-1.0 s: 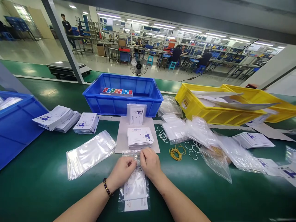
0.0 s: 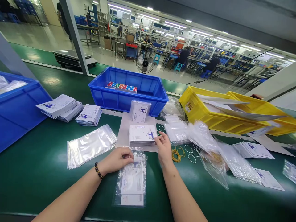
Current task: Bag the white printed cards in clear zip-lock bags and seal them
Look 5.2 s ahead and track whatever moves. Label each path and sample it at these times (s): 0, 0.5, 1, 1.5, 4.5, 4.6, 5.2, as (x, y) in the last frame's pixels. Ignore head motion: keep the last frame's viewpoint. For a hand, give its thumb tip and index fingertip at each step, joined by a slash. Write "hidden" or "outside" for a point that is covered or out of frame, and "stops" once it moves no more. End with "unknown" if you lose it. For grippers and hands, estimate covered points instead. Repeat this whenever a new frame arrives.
white printed card: (143, 133) (135, 175) (131, 181) (132, 183) hidden hidden hidden
clear zip-lock bag: hidden hidden hidden hidden (134, 170) (133, 175) (131, 176)
right hand: (155, 136)/(159, 132) (145, 155)/(143, 157) (138, 158)/(138, 154) (136, 156)/(137, 160) (132, 166)/(137, 168) (134, 168)/(144, 170) (154, 139)/(155, 132)

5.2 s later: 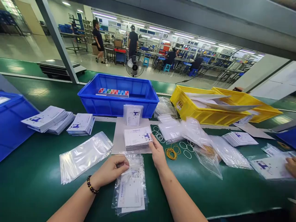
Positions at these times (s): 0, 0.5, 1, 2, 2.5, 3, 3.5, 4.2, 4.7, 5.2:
white printed card: (138, 136) (134, 165) (132, 187) (130, 187) (130, 187) hidden hidden hidden hidden hidden
clear zip-lock bag: hidden hidden hidden (84, 155) (89, 157) (121, 175) (121, 176) (123, 181) (122, 175) (128, 179)
left hand: (128, 165)/(127, 171) (131, 162)/(131, 167) (131, 159)/(126, 164) (104, 152)/(104, 147) (111, 156)/(113, 161) (128, 152)/(127, 163) (131, 159)/(126, 169) (130, 157)/(127, 165) (126, 155)/(126, 160) (128, 167)/(121, 166)
right hand: (149, 141)/(149, 133) (143, 150)/(142, 151) (135, 162)/(132, 155) (136, 154)/(134, 154) (129, 159)/(127, 165) (134, 162)/(125, 152) (134, 159)/(133, 166) (129, 162)/(131, 165) unknown

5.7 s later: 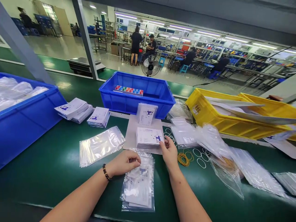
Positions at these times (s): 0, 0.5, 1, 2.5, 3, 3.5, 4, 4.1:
white printed card: (150, 136) (148, 161) (143, 186) (141, 183) hidden hidden hidden hidden
clear zip-lock bag: hidden hidden hidden (100, 147) (134, 171) (134, 172) (135, 174) (135, 175)
left hand: (139, 164)/(139, 166) (143, 161)/(142, 166) (143, 157)/(139, 160) (117, 142)/(119, 146) (139, 158)/(139, 164) (141, 153)/(137, 162) (141, 158)/(134, 164) (141, 156)/(135, 163)
right hand: (161, 140)/(164, 135) (157, 148)/(155, 148) (146, 162)/(144, 155) (146, 153)/(143, 153) (142, 157)/(137, 148) (142, 157)/(139, 161) (144, 156)/(143, 164) (144, 156)/(143, 163)

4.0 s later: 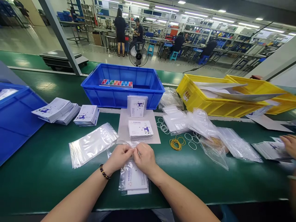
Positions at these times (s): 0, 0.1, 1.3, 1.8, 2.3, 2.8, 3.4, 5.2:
clear zip-lock bag: (129, 166) (129, 167) (132, 167) (133, 168) (133, 168) (130, 170) (133, 169) (134, 170)
white printed card: (140, 128) (140, 128) (140, 128) (141, 128) (142, 138) (131, 176) (133, 175) (135, 175)
left hand: (134, 150)/(128, 157) (134, 148)/(128, 156) (129, 148)/(132, 145) (129, 148)/(126, 154) (134, 153)/(135, 157) (134, 149)/(135, 146) (135, 149)/(132, 154) (115, 143)/(114, 144)
right hand: (137, 148)/(137, 155) (137, 147)/(136, 155) (138, 150)/(135, 155) (146, 138)/(145, 129) (155, 133)/(154, 129) (138, 155)/(138, 158) (137, 150)/(139, 153) (134, 148)/(130, 150)

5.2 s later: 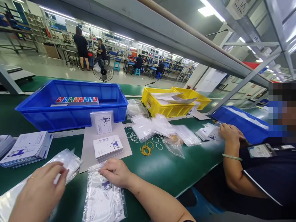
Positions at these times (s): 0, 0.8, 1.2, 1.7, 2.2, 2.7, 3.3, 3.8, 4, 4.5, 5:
clear zip-lock bag: (42, 182) (99, 198) (99, 203) (103, 198) (101, 200) (103, 194) (104, 196) (105, 195) (104, 195) (104, 197) (103, 199)
white printed card: (108, 146) (108, 146) (108, 146) (108, 146) (108, 146) (108, 146) (108, 145) (109, 144) (110, 143) (109, 143) (113, 142)
left hand: (75, 172)/(74, 174) (98, 163)/(98, 171) (100, 167)/(99, 174) (103, 172)/(97, 182) (99, 176)/(100, 174) (99, 177)/(97, 182) (101, 175)/(105, 174) (102, 169)/(99, 153) (102, 170)/(100, 153) (103, 169)/(104, 154) (103, 176)/(103, 182)
right hand: (100, 170)/(97, 174) (108, 168)/(97, 164) (101, 172)/(97, 172) (108, 162)/(108, 166) (107, 171)/(108, 178) (117, 149)/(117, 142) (119, 148)/(121, 138) (118, 148)/(119, 141) (121, 146)/(123, 138) (121, 147)/(121, 140) (125, 142)/(127, 140)

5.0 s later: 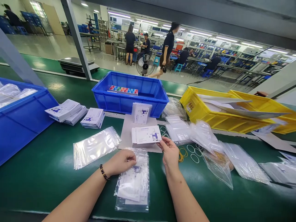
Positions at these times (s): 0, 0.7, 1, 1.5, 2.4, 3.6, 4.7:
white printed card: (148, 134) (137, 178) (135, 183) (137, 182) (133, 182) (133, 182) hidden
clear zip-lock bag: hidden hidden hidden hidden (96, 146) (107, 150) (132, 159)
left hand: (137, 161)/(135, 165) (139, 159)/(139, 163) (138, 155)/(138, 153) (136, 155)/(133, 158) (110, 142)/(107, 145) (118, 146)/(112, 149) (137, 150)/(129, 153)
right hand: (160, 139)/(161, 137) (148, 157)/(146, 158) (142, 160)/(141, 163) (140, 158)/(140, 155) (154, 144)/(152, 140) (129, 155)/(130, 157) (129, 155)/(130, 147)

